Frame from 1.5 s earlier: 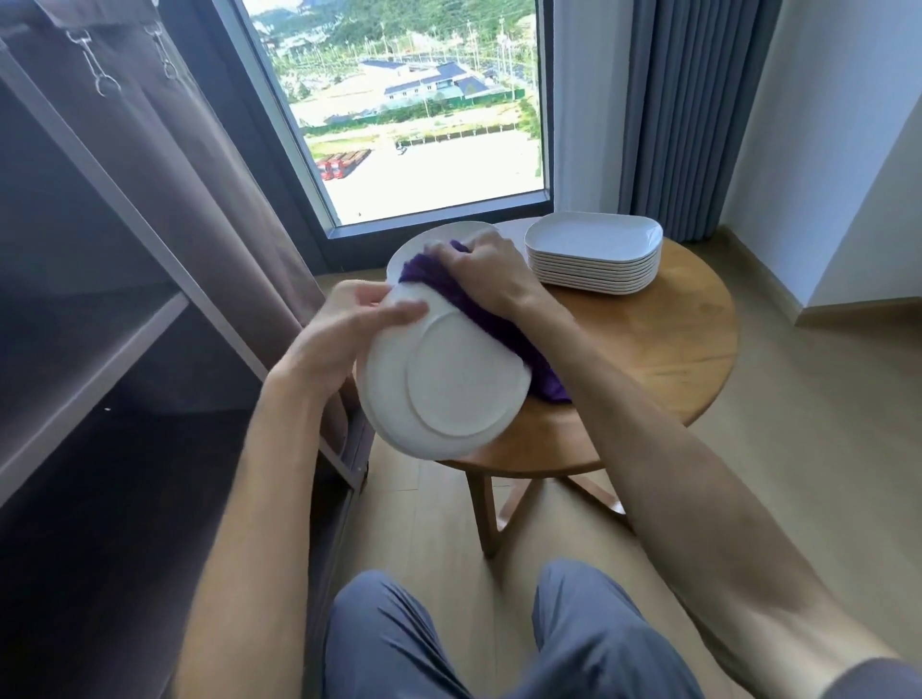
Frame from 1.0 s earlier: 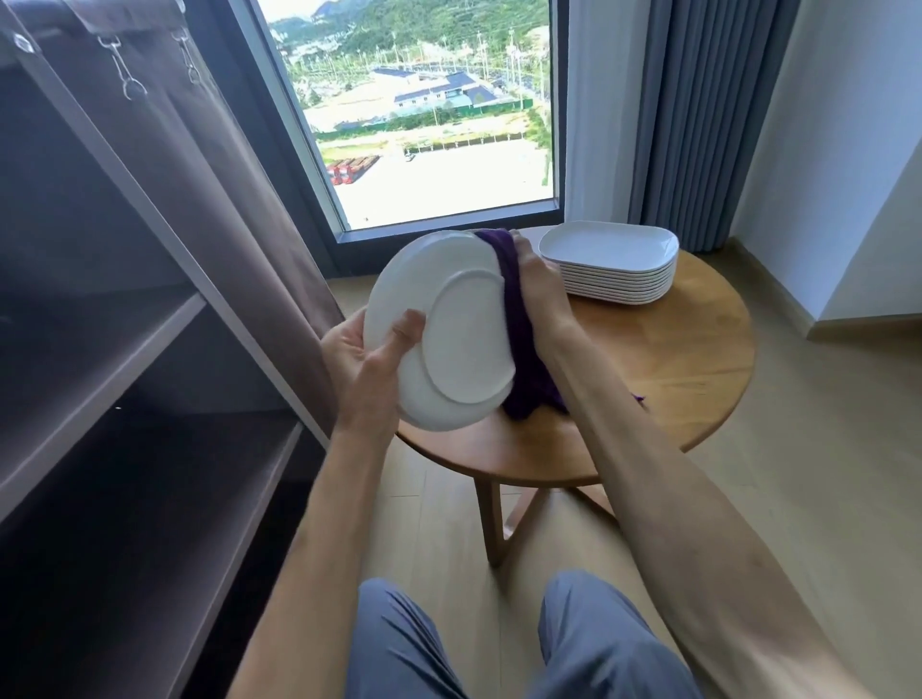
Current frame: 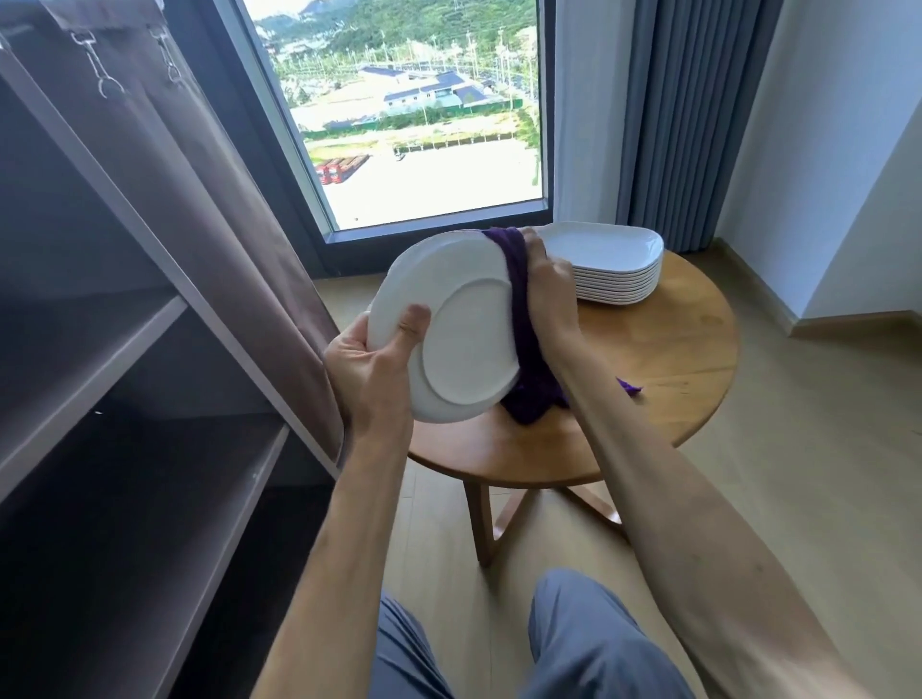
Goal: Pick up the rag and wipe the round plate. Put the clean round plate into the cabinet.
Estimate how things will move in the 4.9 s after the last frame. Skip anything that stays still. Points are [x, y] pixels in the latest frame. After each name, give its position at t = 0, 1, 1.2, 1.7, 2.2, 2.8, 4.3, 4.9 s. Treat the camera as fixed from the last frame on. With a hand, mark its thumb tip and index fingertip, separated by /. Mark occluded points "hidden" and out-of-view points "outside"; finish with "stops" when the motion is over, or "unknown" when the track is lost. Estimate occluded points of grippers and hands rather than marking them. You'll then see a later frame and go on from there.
purple rag: [526, 339] [526, 318] [518, 327] [516, 378] [540, 365] stops
round white plate: [449, 326] [448, 295] [440, 269] [465, 259] [390, 303] [79, 377] hidden outside
left hand: [417, 302]/[409, 318] [433, 262]/[422, 269] [412, 246]/[406, 266] [477, 286]/[438, 300] [427, 350]/[354, 293] [145, 432]/outside unknown
right hand: [523, 229]/[518, 274] [526, 198]/[519, 247] [536, 218]/[501, 247] [517, 279]/[507, 290] [441, 290]/[440, 244] [223, 271]/[210, 299] outside outside

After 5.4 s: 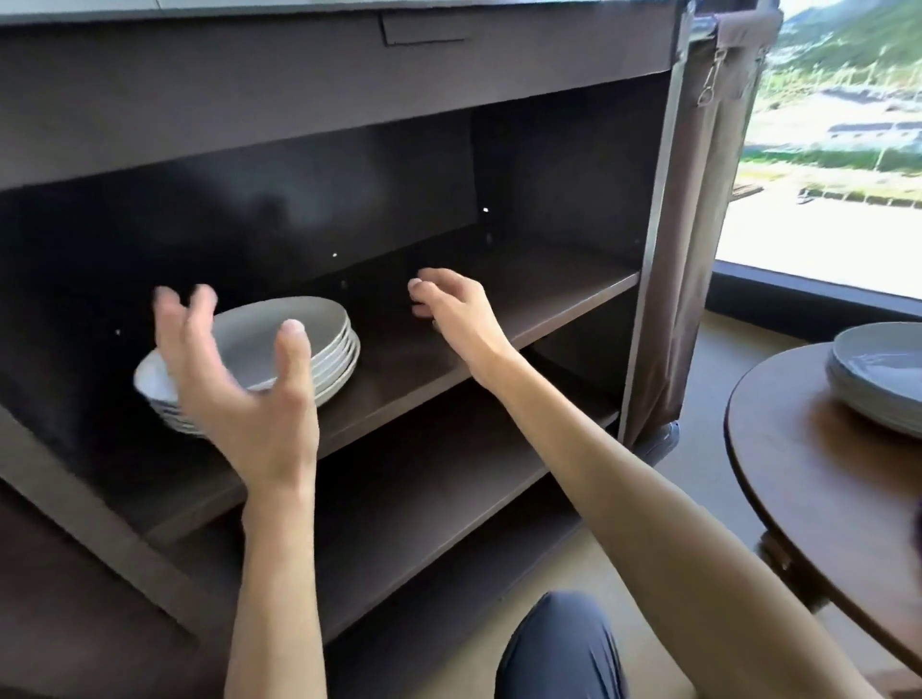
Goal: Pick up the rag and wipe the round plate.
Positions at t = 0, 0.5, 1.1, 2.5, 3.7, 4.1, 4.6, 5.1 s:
round white plate: [893, 360] [893, 360] outside outside outside outside outside outside
left hand: [283, 324]/[215, 292] [782, 356]/[793, 350] [855, 369]/[853, 368] outside outside outside [914, 320]/[887, 282] outside/[919, 314]
right hand: [412, 283]/[415, 275] [848, 382]/[825, 373] outside outside outside outside outside outside

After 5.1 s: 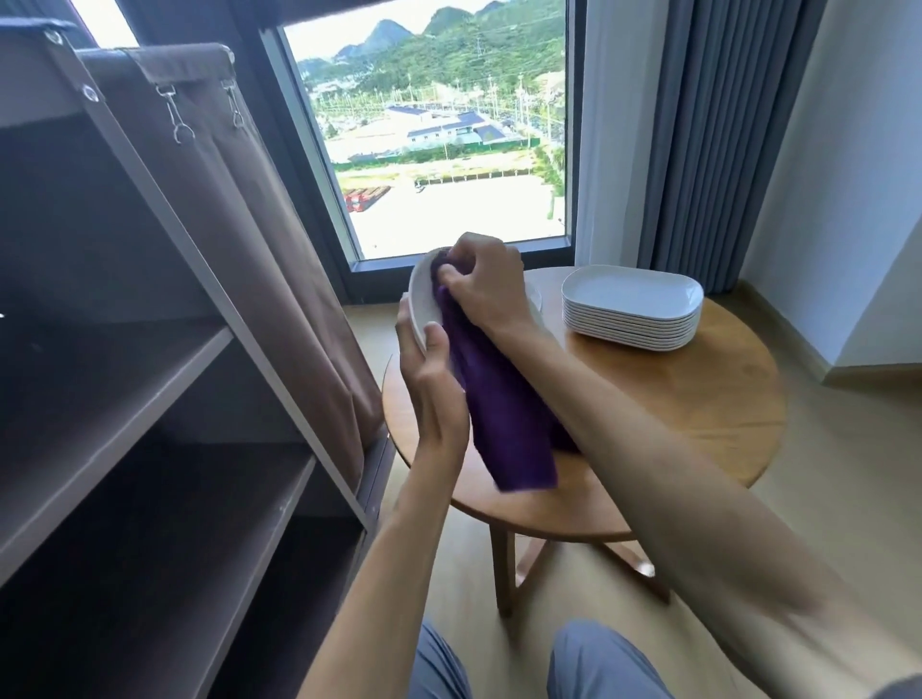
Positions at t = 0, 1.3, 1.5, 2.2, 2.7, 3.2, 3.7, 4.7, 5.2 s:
purple rag: [497, 389] [505, 355] [499, 380] [545, 412] [516, 400] [536, 380] [531, 318] [514, 335] [524, 325]
round white plate: [454, 317] [479, 330] [455, 308] [426, 315] [450, 323] [453, 326] [460, 314] [453, 298] [460, 314]
left hand: [434, 324]/[415, 291] [447, 292]/[417, 265] [412, 290]/[396, 264] [375, 312]/[359, 292] [427, 324]/[404, 297] [417, 341]/[383, 316] [429, 363]/[408, 296] [423, 340]/[392, 290] [468, 369]/[456, 327]
right hand: [446, 270]/[451, 272] [443, 272]/[437, 273] [423, 325]/[417, 328] [484, 341]/[479, 344] [437, 265]/[441, 261] [508, 321]/[544, 291] [508, 320]/[506, 309] [491, 332]/[491, 318] [512, 330]/[506, 316]

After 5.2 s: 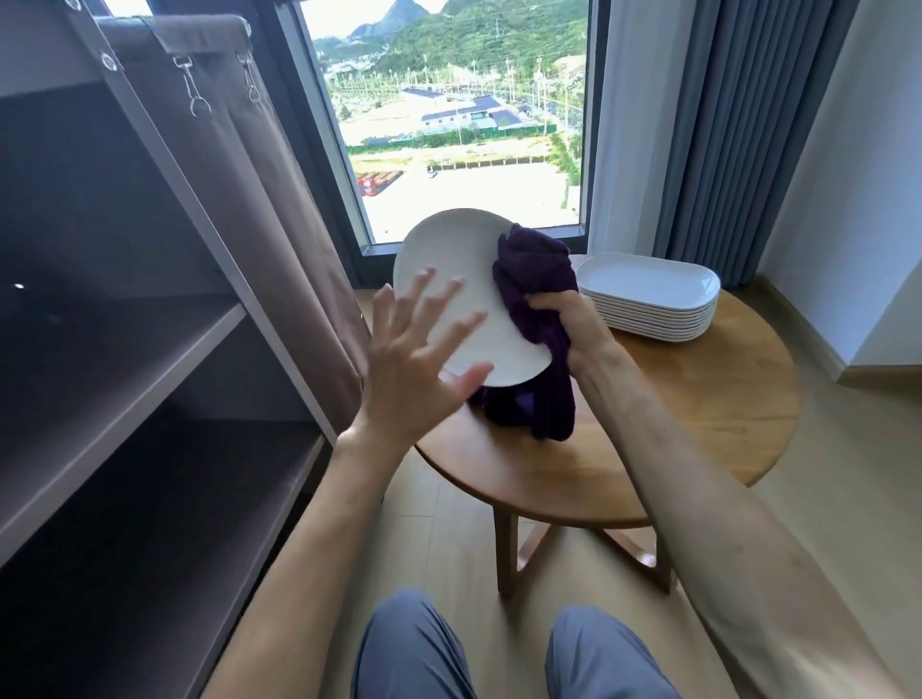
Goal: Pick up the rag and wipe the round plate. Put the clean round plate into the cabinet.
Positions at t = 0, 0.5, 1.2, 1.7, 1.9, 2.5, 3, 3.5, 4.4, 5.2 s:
purple rag: [536, 310] [546, 309] [573, 328] [577, 295] [563, 289] [571, 353] [561, 335] [537, 292] [570, 394] [570, 394]
round white plate: [473, 297] [476, 323] [518, 336] [511, 329] [509, 328] [512, 348] [485, 300] [518, 337] [486, 299] [195, 342]
left hand: [479, 352]/[469, 309] [521, 345]/[508, 352] [500, 324]/[511, 319] [495, 307]/[501, 299] [495, 307]/[501, 298] [482, 324]/[497, 320] [478, 282]/[489, 286] [487, 297]/[503, 294] [521, 328]/[513, 331] [251, 402]/outside
right hand: [524, 315]/[519, 300] [576, 226]/[524, 264] [566, 255]/[551, 280] [529, 265]/[538, 227] [517, 247]/[509, 214] [550, 250]/[531, 288] [561, 320]/[555, 304] [501, 270]/[481, 257] [539, 223]/[531, 233] [304, 262]/[278, 281]

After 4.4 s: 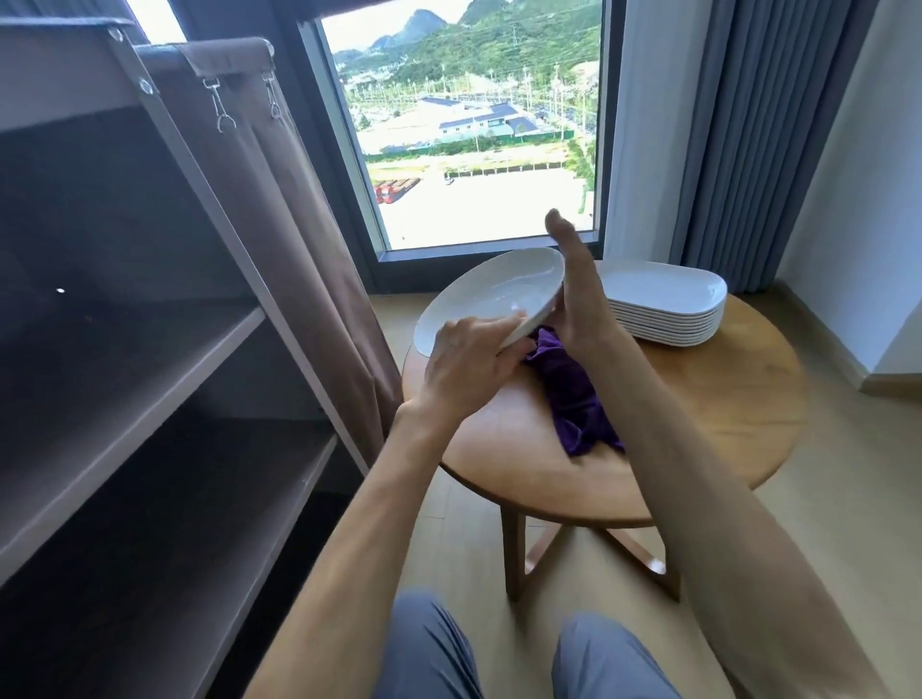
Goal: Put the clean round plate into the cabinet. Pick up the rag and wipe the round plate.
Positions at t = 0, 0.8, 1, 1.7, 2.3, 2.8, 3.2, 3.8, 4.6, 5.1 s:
purple rag: [573, 396] [573, 396] [573, 396] [573, 396] [573, 396] [573, 396] [573, 396] [580, 368] [601, 352] [520, 323]
round white plate: [490, 303] [219, 340] [33, 379] outside outside outside outside hidden hidden hidden
round white plate: [466, 308] [466, 308] [466, 308] [466, 308] [466, 308] [466, 308] [466, 308] [509, 293] [510, 285] [493, 304]
left hand: [524, 331]/[516, 334] [268, 396]/[47, 365] [117, 434]/outside unknown
right hand: [541, 231]/[536, 240] [318, 268]/[295, 286] [166, 279]/[155, 308] outside outside outside [336, 367]/[311, 364] [562, 364]/[598, 365] [626, 310]/[641, 327] [496, 296]/[508, 308]

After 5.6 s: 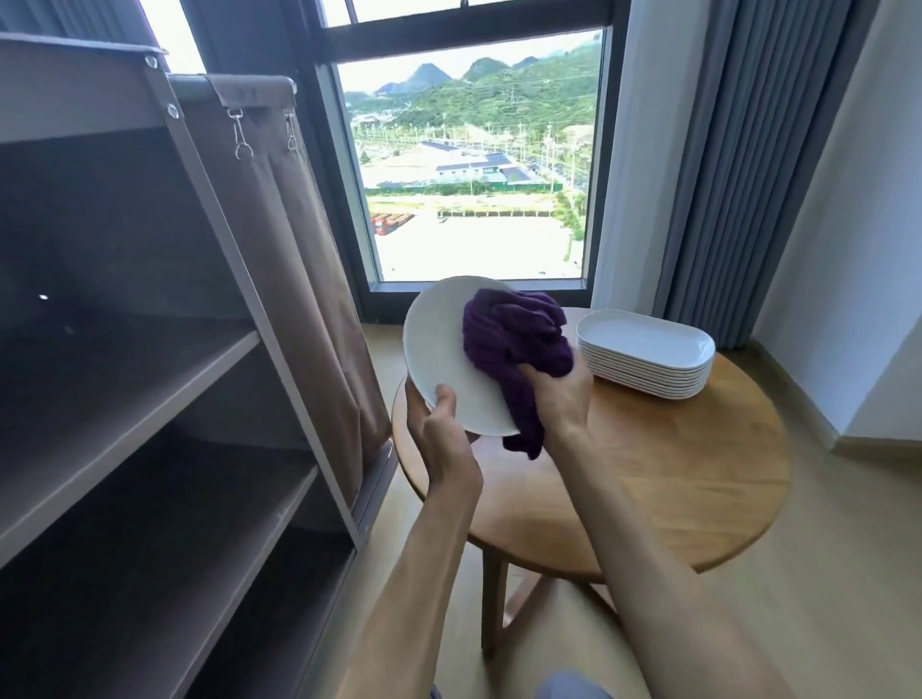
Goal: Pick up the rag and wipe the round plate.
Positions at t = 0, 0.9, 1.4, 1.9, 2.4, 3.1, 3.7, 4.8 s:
purple rag: [516, 346] [451, 363] [497, 426] [472, 374] [529, 442] [506, 387] [536, 459] [501, 439]
round white plate: [468, 356] [471, 388] [448, 405] [494, 393] [482, 395] [505, 405] [467, 389] [454, 394]
left hand: [445, 387]/[430, 359] [430, 364]/[443, 345] [403, 386]/[392, 363] [449, 353]/[456, 345] [455, 387]/[444, 365] [473, 360]/[469, 349] [434, 380]/[422, 358] [417, 402]/[397, 388]
right hand: [511, 371]/[536, 351] [441, 363]/[441, 351] [481, 411]/[491, 404] [457, 358]/[460, 355] [505, 444]/[512, 426] [474, 349]/[484, 351] [493, 425]/[504, 414] [448, 359]/[445, 339]

